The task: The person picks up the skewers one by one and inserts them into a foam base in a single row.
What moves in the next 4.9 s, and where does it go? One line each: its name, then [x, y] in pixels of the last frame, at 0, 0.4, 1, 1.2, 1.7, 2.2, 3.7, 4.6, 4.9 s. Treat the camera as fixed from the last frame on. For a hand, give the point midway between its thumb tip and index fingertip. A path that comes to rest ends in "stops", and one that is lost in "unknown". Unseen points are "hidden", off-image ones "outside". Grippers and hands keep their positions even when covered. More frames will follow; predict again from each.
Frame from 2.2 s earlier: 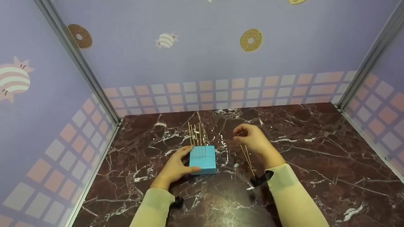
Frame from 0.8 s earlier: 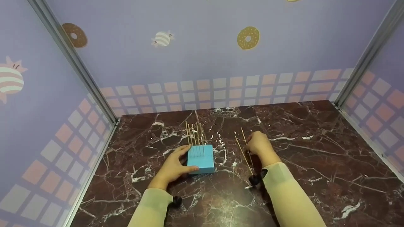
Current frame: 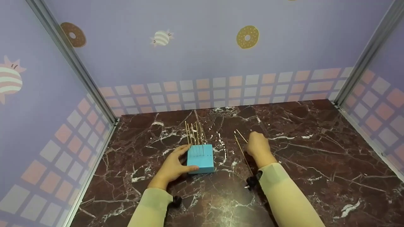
thin wooden skewer: [249, 145] [250, 141] [244, 138] [238, 139] [233, 137] [229, 135] [221, 131] [218, 129] [216, 129]
right hand: [248, 142] [248, 141] [241, 137] [237, 138] [231, 138] [226, 136] [216, 130] [213, 128] [211, 129]

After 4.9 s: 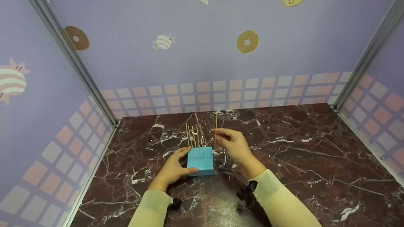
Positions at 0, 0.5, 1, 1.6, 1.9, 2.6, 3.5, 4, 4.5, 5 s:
thin wooden skewer: [216, 132] [211, 135] [209, 137] [208, 138] [207, 139] stops
right hand: [211, 132] [206, 136] [204, 138] [204, 139] [203, 142] [202, 144] [203, 145] [203, 145] [204, 144] [230, 138]

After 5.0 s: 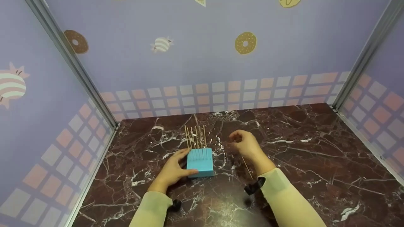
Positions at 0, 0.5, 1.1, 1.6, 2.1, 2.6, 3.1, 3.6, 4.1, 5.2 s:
thin wooden skewer: [244, 159] [244, 159] [243, 158] [243, 158] [243, 158] [241, 153] [239, 148] [236, 141] [232, 137] [228, 134]
right hand: [229, 139] [235, 147] [238, 157] [240, 156] [240, 155] [238, 152] [235, 147] [233, 139] [230, 134] [225, 131]

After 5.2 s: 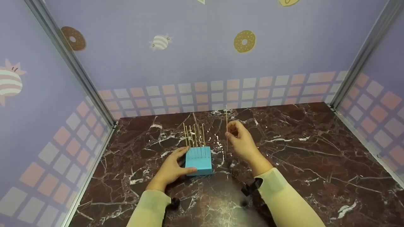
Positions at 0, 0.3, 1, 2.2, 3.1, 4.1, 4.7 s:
thin wooden skewer: [227, 132] [226, 131] [219, 128] [216, 128] [212, 131] [208, 135] [207, 137]
right hand: [224, 129] [222, 129] [215, 125] [211, 128] [208, 131] [204, 136] [203, 138]

